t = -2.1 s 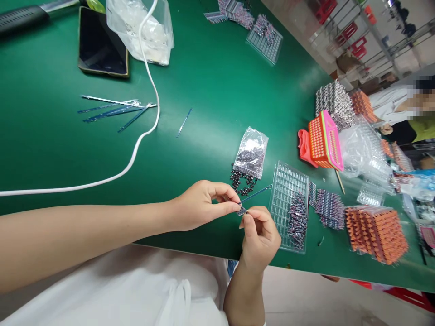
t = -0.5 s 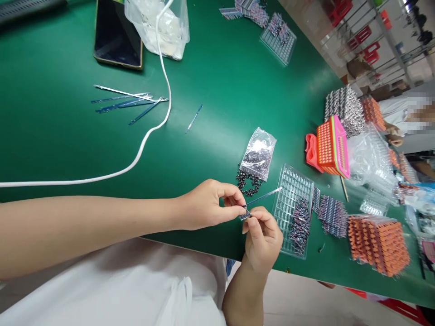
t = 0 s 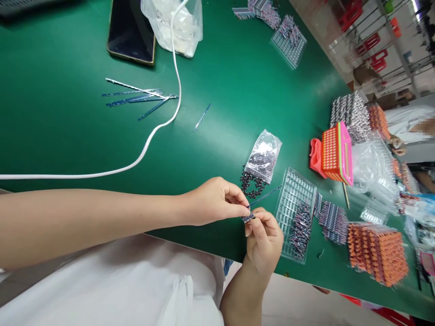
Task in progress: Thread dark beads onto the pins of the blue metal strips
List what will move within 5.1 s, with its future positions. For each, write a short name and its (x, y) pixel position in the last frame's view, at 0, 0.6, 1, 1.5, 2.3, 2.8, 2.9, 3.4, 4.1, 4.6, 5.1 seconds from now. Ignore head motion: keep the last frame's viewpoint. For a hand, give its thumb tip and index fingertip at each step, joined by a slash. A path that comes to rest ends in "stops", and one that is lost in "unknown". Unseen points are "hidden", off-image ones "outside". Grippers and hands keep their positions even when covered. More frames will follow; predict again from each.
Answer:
long blue metal strip: (263, 197) (262, 200) (262, 207) (263, 209) (261, 203) (266, 201) (266, 203) (265, 211) (261, 193) (259, 181) (259, 180)
small card of metal pins: (248, 218) (246, 219) (243, 224) (242, 226) (241, 223) (246, 218) (248, 215) (247, 219) (247, 206) (247, 195) (246, 196)
left hand: (251, 214)/(248, 214) (248, 213)/(243, 218) (246, 218)/(241, 223) (244, 219)/(239, 226) (245, 218)/(240, 222) (250, 214)/(244, 218) (249, 215)/(247, 215) (247, 215)/(242, 219) (253, 203)/(242, 204) (251, 192)/(242, 192) (251, 192)/(243, 193)
right hand: (254, 217)/(251, 219) (251, 219)/(249, 220) (248, 223)/(245, 222) (246, 226)/(247, 223) (245, 221)/(246, 219) (253, 220)/(250, 215) (252, 219)/(251, 215) (252, 219)/(246, 218) (322, 216)/(315, 213) (289, 225)/(286, 215) (259, 208)/(254, 198)

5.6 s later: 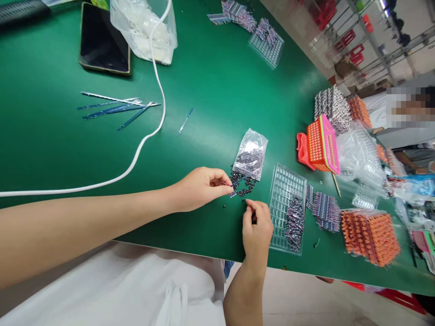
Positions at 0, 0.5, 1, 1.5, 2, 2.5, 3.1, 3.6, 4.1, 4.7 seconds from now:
long blue metal strip: (246, 178) (246, 179) (246, 178) (248, 179) (248, 179) (248, 178) (248, 179) (253, 196) stops
small card of metal pins: (233, 194) (233, 195) (232, 195) (233, 196) (232, 196) (232, 196) (233, 196) (239, 214) (241, 219) (238, 218)
left hand: (236, 190)/(231, 192) (236, 190)/(231, 192) (236, 190)/(231, 193) (236, 191)/(231, 194) (236, 192)/(231, 194) (236, 192)/(231, 195) (236, 192)/(231, 195) (241, 210)/(237, 210) (241, 215)/(240, 214) (240, 215)/(238, 213)
right hand: (251, 208)/(245, 201) (248, 207)/(245, 202) (245, 206)/(244, 201) (246, 206)/(244, 201) (245, 206)/(242, 199) (247, 207)/(243, 203) (244, 205)/(241, 200) (251, 211)/(247, 214) (247, 214)/(247, 212) (245, 217)/(245, 214)

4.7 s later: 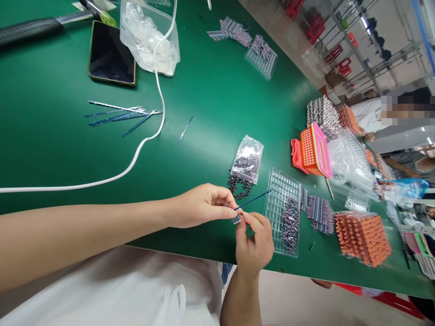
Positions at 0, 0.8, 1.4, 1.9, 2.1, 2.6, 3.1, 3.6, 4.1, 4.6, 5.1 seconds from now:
long blue metal strip: (253, 199) (254, 205) (254, 209) (253, 213) (253, 213) (252, 197) (252, 199) (252, 200) (253, 199) (253, 201) (251, 196)

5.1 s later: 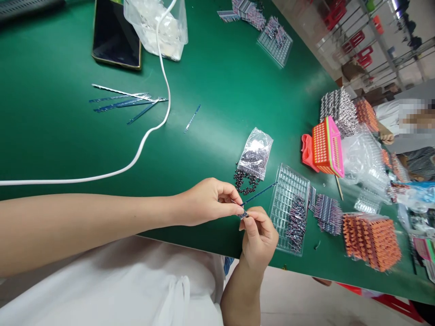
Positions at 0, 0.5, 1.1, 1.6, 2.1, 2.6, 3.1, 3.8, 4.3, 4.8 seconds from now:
long blue metal strip: (260, 193) (258, 192) (258, 192) (257, 192) (257, 192) (257, 191) (258, 200) (257, 204) (257, 206) (256, 209)
small card of metal pins: (245, 215) (243, 215) (243, 215) (243, 215) (242, 216) (242, 215) (241, 220) (237, 222) stops
left hand: (246, 212)/(240, 212) (246, 213)/(240, 212) (246, 212)/(240, 212) (245, 212)/(240, 211) (245, 213)/(240, 212) (245, 212)/(239, 213) (242, 214)/(238, 218) (239, 215)/(235, 222) (239, 218)/(233, 224) (240, 219)/(233, 225)
right hand: (247, 217)/(246, 216) (247, 217)/(244, 216) (247, 216)/(245, 216) (248, 216)/(244, 216) (247, 216)/(245, 216) (247, 215)/(245, 215) (244, 220)/(245, 218) (240, 222)/(241, 218) stops

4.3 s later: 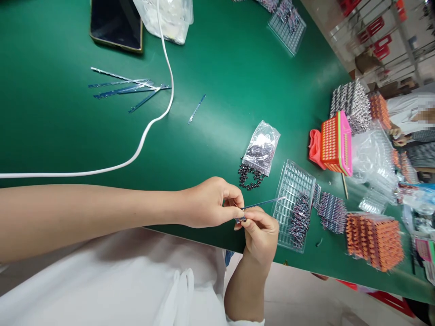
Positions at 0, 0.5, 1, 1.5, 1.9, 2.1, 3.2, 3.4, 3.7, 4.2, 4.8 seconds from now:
long blue metal strip: (262, 203) (262, 205) (263, 192) (259, 184) (257, 186) (255, 186) (263, 190) (266, 199) (266, 200) (265, 208) (262, 188)
small card of metal pins: (241, 219) (240, 220) (244, 212) (245, 208) (244, 209) (244, 210) (247, 209) (247, 208) (249, 209) (243, 221) (247, 205)
left hand: (243, 214)/(237, 220) (244, 215)/(237, 221) (249, 209)/(240, 211) (249, 206)/(242, 203) (250, 207)/(242, 205) (250, 208)/(243, 205) (244, 208)/(244, 208) (246, 210)/(246, 207) (247, 207)/(244, 210) (248, 215)/(240, 221) (255, 204)/(241, 202)
right hand: (244, 219)/(244, 216) (243, 220)/(245, 216) (247, 212)/(245, 210) (249, 212)/(250, 208) (248, 212)/(247, 209) (249, 212)/(247, 210) (249, 212)/(250, 209) (250, 212)/(249, 210) (252, 211)/(250, 211) (251, 214)/(246, 213) (290, 229)/(286, 226)

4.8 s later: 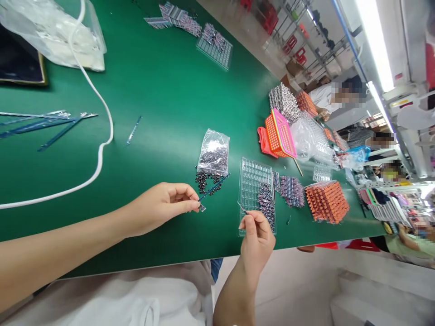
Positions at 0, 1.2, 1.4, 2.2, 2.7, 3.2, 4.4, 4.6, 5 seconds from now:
long blue metal strip: (213, 188) (214, 181) (206, 176) stops
small card of metal pins: (202, 208) (201, 201) (197, 193) stops
left hand: (206, 204)/(198, 207) (202, 196)/(196, 202) (199, 189)/(194, 193) stops
right hand: (249, 216)/(247, 215) (270, 196)/(268, 193) (233, 214)/(229, 207) (219, 204)/(211, 201) (218, 204)/(213, 200) (217, 205)/(212, 201) (215, 205)/(211, 200) stops

